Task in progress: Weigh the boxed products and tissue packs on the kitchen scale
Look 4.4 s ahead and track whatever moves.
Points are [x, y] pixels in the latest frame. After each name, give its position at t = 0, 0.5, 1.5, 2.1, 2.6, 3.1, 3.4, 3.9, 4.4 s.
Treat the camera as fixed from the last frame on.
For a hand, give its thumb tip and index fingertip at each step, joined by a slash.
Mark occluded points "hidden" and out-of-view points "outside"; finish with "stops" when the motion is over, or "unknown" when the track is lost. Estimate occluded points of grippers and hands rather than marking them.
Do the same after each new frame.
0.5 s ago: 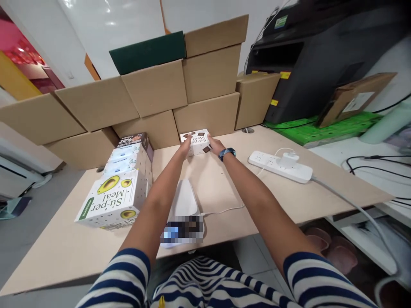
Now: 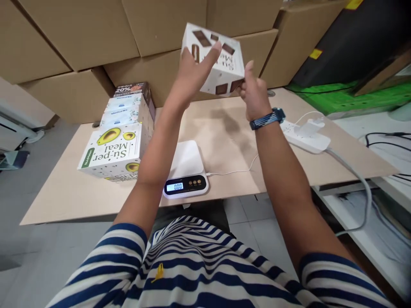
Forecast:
white chocolate Su-per Meal box: [198, 91] [186, 72] [185, 147] [190, 147] [188, 147] [188, 149] [187, 149] [185, 148] [183, 148]

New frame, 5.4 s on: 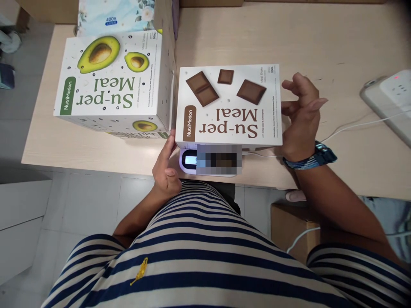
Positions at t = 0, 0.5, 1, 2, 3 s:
white chocolate Su-per Meal box: [229, 106] [229, 106] [229, 106] [221, 109] [39, 66]
left hand: [168, 173]/[170, 138] [180, 169]/[172, 139] [176, 160]/[166, 137] unknown
right hand: [319, 109]/[291, 76] [318, 108]/[292, 75] [305, 101]/[281, 76] [317, 105]/[291, 62] [102, 115]/outside

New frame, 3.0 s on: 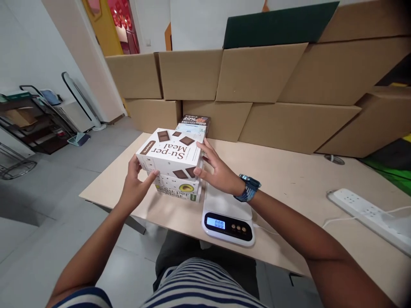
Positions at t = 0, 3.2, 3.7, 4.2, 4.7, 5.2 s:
white chocolate Su-per Meal box: [171, 152] [179, 149] stops
left hand: [159, 169]/[144, 149] [155, 153]/[166, 151] [152, 152]/[165, 152] [142, 156]/[161, 149] [168, 179]/[165, 172] [170, 182]/[165, 173]

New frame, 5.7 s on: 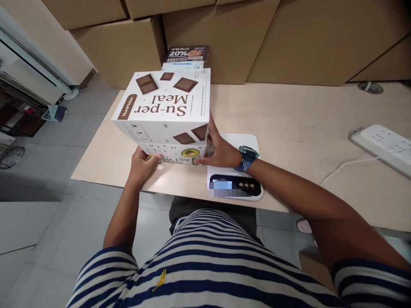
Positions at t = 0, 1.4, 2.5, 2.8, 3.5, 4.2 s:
white chocolate Su-per Meal box: [164, 104] [200, 87] [250, 140] stops
left hand: [163, 153]/[153, 144] [171, 165]/[134, 129] [223, 173]/[209, 149] [221, 174]/[212, 152] [218, 180]/[213, 154] [216, 170]/[215, 155]
right hand: [196, 169]/[202, 109] [253, 200]/[341, 28] [269, 180]/[285, 147] [292, 175]/[282, 152] [315, 179]/[316, 138] [317, 169]/[296, 135]

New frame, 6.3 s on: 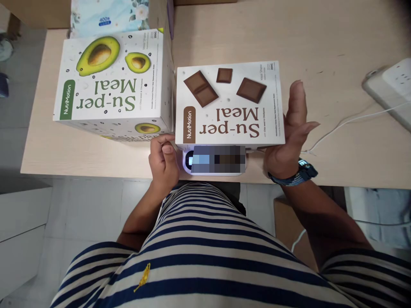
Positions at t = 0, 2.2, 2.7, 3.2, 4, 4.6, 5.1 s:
white chocolate Su-per Meal box: [229, 104] [231, 104] [230, 104] [230, 106] [232, 112] [232, 112] [296, 109]
left hand: [165, 148]/[172, 139] [193, 164]/[185, 144] [191, 156]/[188, 139] [189, 156]/[182, 133] [147, 185]/[152, 147] [146, 203]/[164, 136] [207, 229]/[212, 140]

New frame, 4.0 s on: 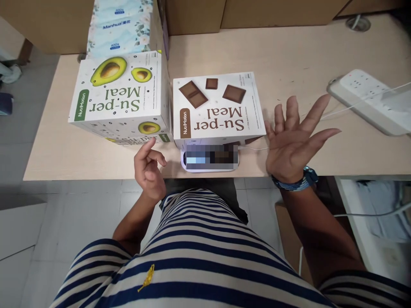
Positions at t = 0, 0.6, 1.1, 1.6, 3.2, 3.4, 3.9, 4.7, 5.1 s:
white chocolate Su-per Meal box: [217, 108] [217, 108] [261, 98] [269, 59] [258, 10] stops
white avocado Su-per Meal box: [118, 92] [118, 92] [118, 92] [118, 92] [211, 92] [227, 98] [216, 98] [217, 101] [218, 102]
left hand: [149, 174]/[153, 140] [148, 190]/[163, 133] [204, 208]/[203, 131] [277, 63]/[264, 71] unknown
right hand: [330, 136]/[321, 87] [311, 128]/[296, 84] [304, 141]/[296, 112] [287, 59]/[314, 39] [317, 132]/[262, 76] [283, 135]/[268, 97] [246, 142]/[261, 94] [236, 140]/[263, 99] [240, 143]/[268, 101]

